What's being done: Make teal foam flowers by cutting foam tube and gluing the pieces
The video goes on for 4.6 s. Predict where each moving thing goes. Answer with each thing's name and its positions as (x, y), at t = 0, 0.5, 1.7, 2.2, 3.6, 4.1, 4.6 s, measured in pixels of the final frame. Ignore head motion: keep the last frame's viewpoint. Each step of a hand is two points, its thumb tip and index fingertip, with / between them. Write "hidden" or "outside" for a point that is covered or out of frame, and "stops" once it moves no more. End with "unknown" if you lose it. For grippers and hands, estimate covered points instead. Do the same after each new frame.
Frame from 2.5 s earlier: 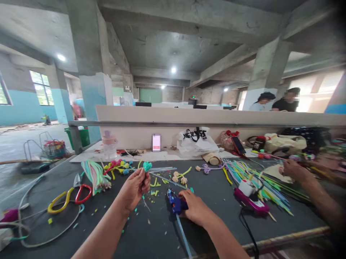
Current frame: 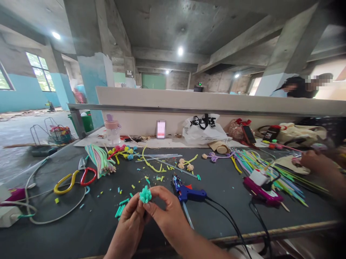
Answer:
teal foam flower with stem: (145, 196) (136, 196) (151, 191) (149, 194) (146, 190) hidden hidden
scissors with red and yellow handles: (78, 175) (78, 175) (78, 175) (78, 175) (78, 175) (81, 161) (84, 143)
left hand: (145, 203)/(143, 196) (137, 205)/(138, 214) unknown
right hand: (144, 203)/(144, 201) (144, 208)/(140, 203) (154, 193)/(152, 194) (151, 200)/(152, 200) (107, 161)/(105, 173) unknown

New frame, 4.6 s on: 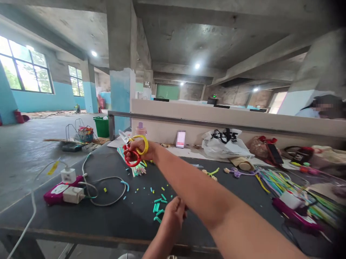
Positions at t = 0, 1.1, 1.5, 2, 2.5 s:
teal foam flower with stem: hidden (181, 201) (184, 205) (179, 208) (180, 209)
scissors with red and yellow handles: (132, 147) (185, 201) (209, 225) stops
left hand: (187, 198)/(189, 202) (184, 207)/(179, 217) (188, 210)/(182, 224) (184, 216)/(181, 217) (183, 216)/(180, 218)

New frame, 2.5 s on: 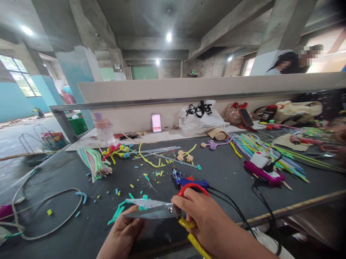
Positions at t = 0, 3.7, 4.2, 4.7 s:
scissors with red and yellow handles: (180, 212) (171, 234) (172, 236) (176, 222)
right hand: (195, 224)/(175, 209) (187, 251)/(167, 233) (189, 257)/(165, 235) (190, 240)/(166, 217)

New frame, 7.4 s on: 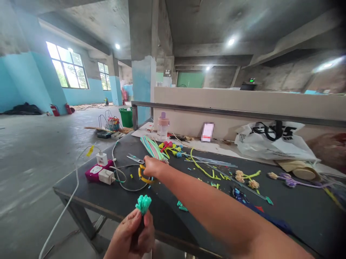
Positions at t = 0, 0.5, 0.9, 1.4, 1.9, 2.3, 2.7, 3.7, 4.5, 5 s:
teal foam flower with stem: (143, 204) (175, 186) (269, 200) (256, 200) (261, 200) (272, 197) (259, 205) (255, 205) (253, 205) (251, 209)
left hand: (142, 210)/(146, 226) (181, 195)/(181, 201) (267, 210)/(261, 216) (257, 207)/(255, 213) (252, 207)/(250, 202) (222, 175)/(217, 174) (256, 210)/(247, 202) (252, 209)/(252, 211) (244, 205)/(254, 212) (243, 207)/(249, 218)
right hand: (142, 170)/(144, 164) (178, 175)/(170, 166) (286, 219)/(267, 204) (268, 215)/(257, 197) (267, 209)/(258, 199) (277, 201)/(262, 198) (271, 213)/(253, 210) (259, 209)/(255, 223) (258, 209)/(253, 225) (257, 212)/(251, 227)

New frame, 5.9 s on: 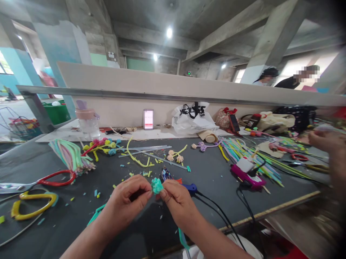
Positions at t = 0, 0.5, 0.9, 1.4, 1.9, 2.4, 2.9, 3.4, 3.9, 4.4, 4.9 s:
left hand: (150, 191)/(150, 199) (149, 192)/(151, 193) (149, 193)/(152, 195) (150, 192)/(151, 201) (152, 192)/(152, 197) (149, 186)/(150, 183) (155, 196)/(163, 186) (152, 195)/(155, 210) (155, 195)/(150, 209) (155, 195)/(152, 207) (155, 194)/(153, 204)
right hand: (158, 190)/(157, 203) (160, 189)/(159, 203) (159, 191)/(161, 204) (160, 193)/(162, 205) (162, 193)/(163, 204) (163, 187)/(162, 198) (153, 198)/(153, 206) (172, 196)/(169, 199) (166, 196)/(164, 197) (163, 193)/(163, 198) (165, 193)/(164, 194)

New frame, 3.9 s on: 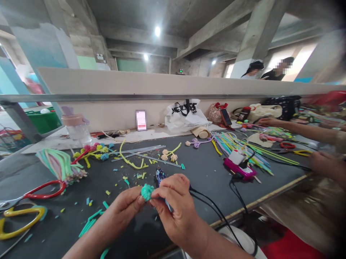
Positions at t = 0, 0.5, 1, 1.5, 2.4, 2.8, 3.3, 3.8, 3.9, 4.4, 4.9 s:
teal foam flower with stem: (147, 192) (148, 192) (147, 192) (149, 195) (147, 197) (144, 200) (147, 201) (148, 204) (149, 202) (147, 194) (149, 192)
left hand: (146, 196)/(142, 211) (147, 196)/(144, 209) (146, 196)/(146, 206) (149, 199)/(147, 210) (146, 201)/(146, 214) (142, 203)/(141, 220) (144, 204)/(142, 221) (143, 206)/(144, 226) (145, 205)/(148, 217) (144, 195)/(144, 206) (144, 193)/(145, 205)
right hand: (156, 197)/(153, 198) (154, 194)/(153, 199) (155, 194)/(154, 195) (155, 195)/(154, 200) (155, 199)/(150, 204) (160, 198)/(151, 194) (156, 202)/(154, 207) (151, 213)/(147, 192) (151, 207)/(147, 195) (156, 203)/(155, 181) (157, 201)/(155, 200)

